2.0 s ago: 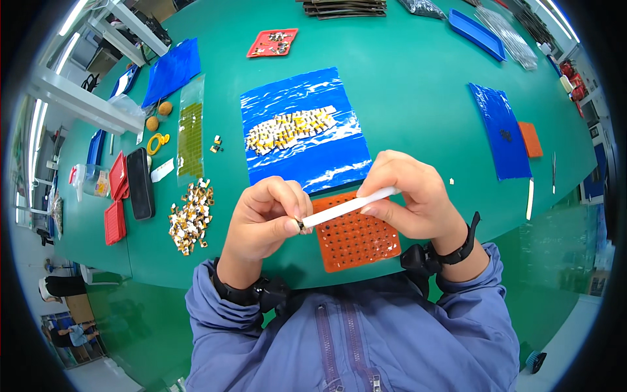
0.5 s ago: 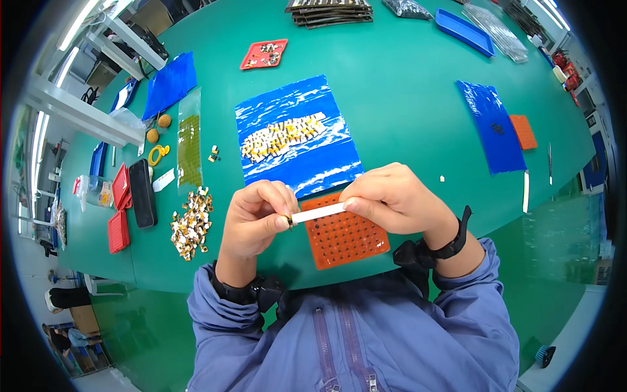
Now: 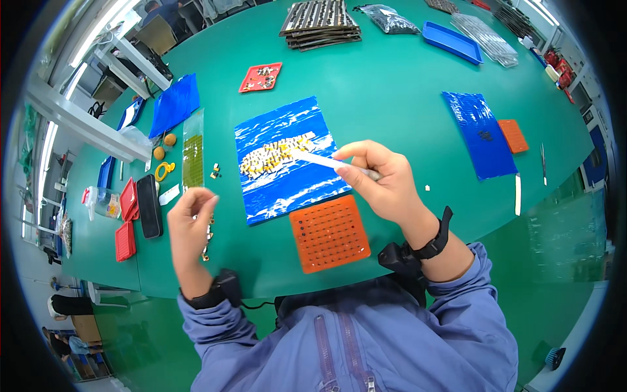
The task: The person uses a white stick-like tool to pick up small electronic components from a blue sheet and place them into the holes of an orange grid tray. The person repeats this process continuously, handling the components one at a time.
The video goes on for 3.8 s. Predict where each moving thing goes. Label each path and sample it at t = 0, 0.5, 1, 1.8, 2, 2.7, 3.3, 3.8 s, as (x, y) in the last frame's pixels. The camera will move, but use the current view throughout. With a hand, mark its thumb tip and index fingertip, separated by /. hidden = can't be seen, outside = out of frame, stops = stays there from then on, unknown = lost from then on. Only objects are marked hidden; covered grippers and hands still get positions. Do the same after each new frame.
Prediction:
white stick tool: (335, 165) (340, 149) (346, 148) (301, 207) (302, 210) (318, 199) (317, 204) (315, 213)
small electronic component: hidden (269, 166) (272, 161) (275, 194) (275, 192) (272, 220) (274, 221) (277, 228)
left hand: (212, 202)/(210, 201) (272, 174)/(267, 166) (278, 168)/(272, 163) (269, 187)/(270, 186) (269, 188)/(270, 186) (266, 216)/(264, 215) (270, 221)/(267, 217) (275, 230)/(270, 223)
right hand: (340, 171)/(338, 162) (345, 155)/(343, 147) (352, 154)/(354, 145) (290, 217)/(300, 209) (294, 225)/(302, 207) (332, 196)/(329, 187) (328, 201)/(328, 195) (329, 209)/(330, 200)

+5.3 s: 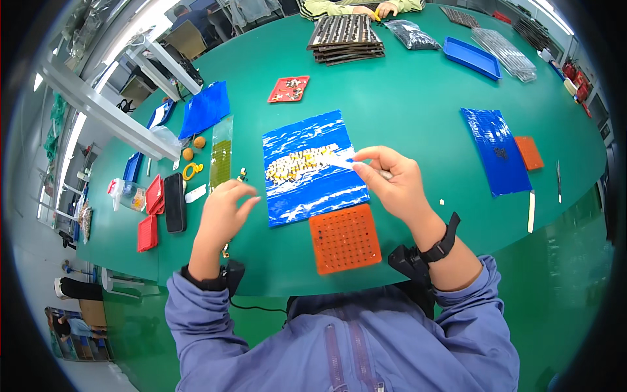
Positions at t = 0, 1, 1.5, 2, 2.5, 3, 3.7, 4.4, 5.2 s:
white stick tool: (358, 168) (348, 183) (317, 210) (343, 191) (328, 205) (325, 212) (314, 210) (313, 211) (331, 211)
small electronic component: hidden (305, 203) (313, 206) (300, 207) (286, 221) (287, 225) (275, 228) (278, 220) (312, 212)
left hand: (257, 199)/(253, 194) (303, 195)/(303, 194) (309, 201)/(310, 199) (293, 203)/(293, 202) (280, 218)/(279, 215) (282, 222)/(279, 221) (273, 220)/(268, 219) (276, 213)/(272, 213) (307, 213)/(307, 211)
right hand: (359, 167)/(358, 160) (350, 187)/(352, 184) (305, 223)/(321, 214) (346, 196)/(345, 184) (342, 206)/(337, 196) (337, 206)/(334, 200) (328, 210)/(327, 204) (328, 209)/(326, 209) (320, 219)/(329, 214)

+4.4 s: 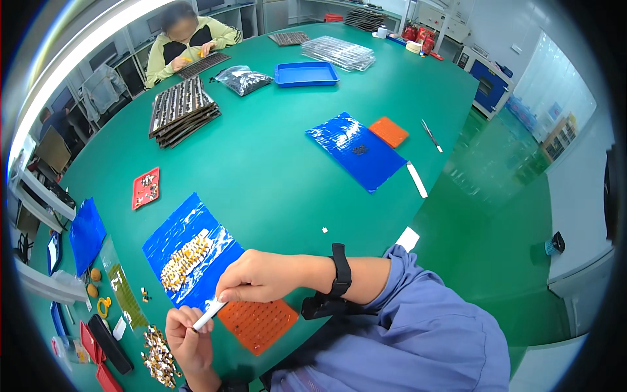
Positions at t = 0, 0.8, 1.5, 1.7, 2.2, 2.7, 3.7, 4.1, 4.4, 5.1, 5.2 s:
white stick tool: (216, 308) (228, 305) (230, 250) (240, 217) (233, 234) (230, 242) (225, 293) (225, 302) (227, 304) (229, 309) (229, 312)
small electronic component: (194, 329) (217, 308) (199, 302) hidden hidden hidden hidden hidden hidden hidden hidden
small electronic component: hidden hidden hidden hidden (181, 276) (185, 283) (199, 325) (203, 328) (206, 330) (210, 335) (208, 336)
left hand: (188, 325)/(186, 325) (213, 311)/(212, 308) (194, 305)/(192, 304) (155, 324)/(154, 325) (188, 280)/(178, 277) (189, 289)/(184, 290) (192, 324)/(192, 322) (197, 328)/(196, 326) (201, 330)/(199, 329) (205, 335)/(202, 333) (204, 336)/(201, 334)
right hand: (226, 300)/(226, 299) (223, 316)/(228, 308) (224, 242)/(226, 241) (237, 200)/(237, 206) (224, 221)/(232, 227) (224, 232)/(234, 235) (236, 288)/(231, 284) (237, 293)/(232, 288) (235, 297)/(230, 290) (237, 299)/(239, 295) (236, 303)/(238, 300)

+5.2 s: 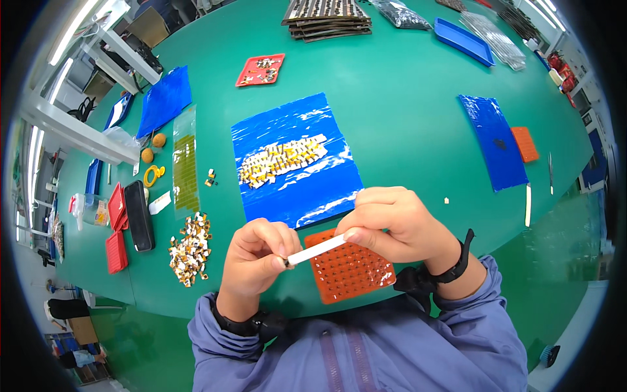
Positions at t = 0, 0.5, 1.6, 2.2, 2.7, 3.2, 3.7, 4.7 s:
white stick tool: (330, 244) (319, 219) (389, 209) (335, 210) (337, 205) (359, 182) (391, 146) (468, 199)
orange grid tray: (350, 264) (350, 264) (350, 264) (349, 260) (349, 259) (368, 250) (439, 192) (451, 242)
small electronic component: (286, 263) (256, 219) hidden hidden hidden hidden hidden hidden
left hand: (283, 261)/(277, 255) (256, 224)/(253, 224) (332, 307)/(288, 226) (339, 301)/(307, 232) (339, 300)/(305, 233) (339, 300)/(306, 234) (338, 303)/(306, 234) (341, 297)/(307, 230)
right hand: (348, 237)/(350, 234) (339, 217)/(341, 209) (389, 289)/(388, 219) (365, 294)/(344, 222) (365, 291)/(343, 220) (383, 303)/(355, 207) (501, 204)/(403, 161) (446, 270)/(459, 200)

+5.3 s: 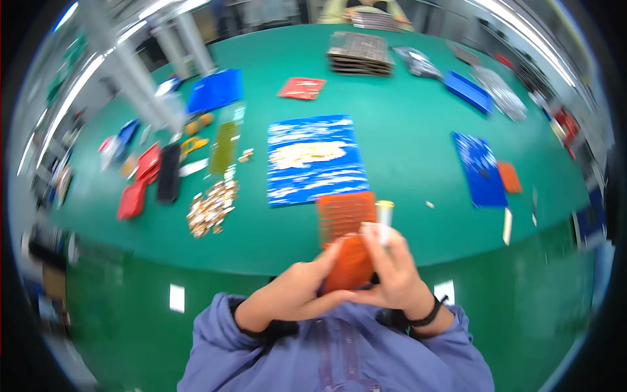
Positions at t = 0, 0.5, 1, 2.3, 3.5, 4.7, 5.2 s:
white stick tool: (384, 225) (485, 201) (528, 168) (395, 260) (377, 174) (367, 177) (359, 189)
orange grid tray: (349, 265) (462, 227) (508, 173) stops
small electronic component: hidden hidden hidden (291, 159) (289, 162) (318, 191) (321, 197)
left hand: (348, 299)/(342, 238) (298, 270)/(304, 228) (260, 234)/(269, 209) (297, 164)/(293, 159) (296, 169)/(289, 163) (314, 187)/(312, 185) (318, 193)/(312, 194)
right hand: (348, 288)/(367, 230) (442, 251)/(481, 205) (502, 176)/(517, 180) (431, 326)/(427, 268) (369, 178)/(385, 181) (379, 179)/(375, 173) (373, 188)/(369, 183)

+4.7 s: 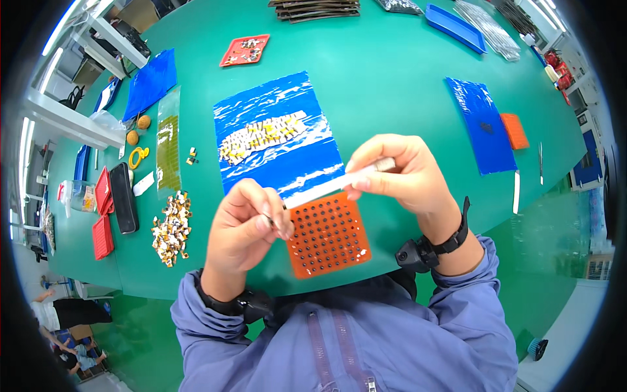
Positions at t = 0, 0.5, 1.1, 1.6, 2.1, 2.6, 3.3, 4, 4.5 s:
white stick tool: (340, 182) (330, 201) (331, 216) (332, 216) (324, 212) (377, 194) (401, 155) (391, 148) (389, 156)
small electronic component: (269, 220) (277, 228) (285, 238) (282, 241) (278, 223) (289, 204) hidden hidden hidden
left hand: (262, 218)/(260, 212) (271, 227)/(264, 222) (277, 239)/(272, 231) (276, 241)/(272, 232) (274, 224)/(268, 218) (283, 206)/(279, 201) (211, 203)/(209, 199) (242, 157)/(235, 151) (247, 156)/(240, 152)
right hand: (359, 183)/(353, 173) (351, 196)/(345, 188) (351, 208)/(348, 201) (348, 210)/(348, 202) (346, 210)/(341, 200) (356, 199)/(372, 191) (400, 144)/(400, 142) (393, 135)/(391, 136) (389, 148)/(388, 146)

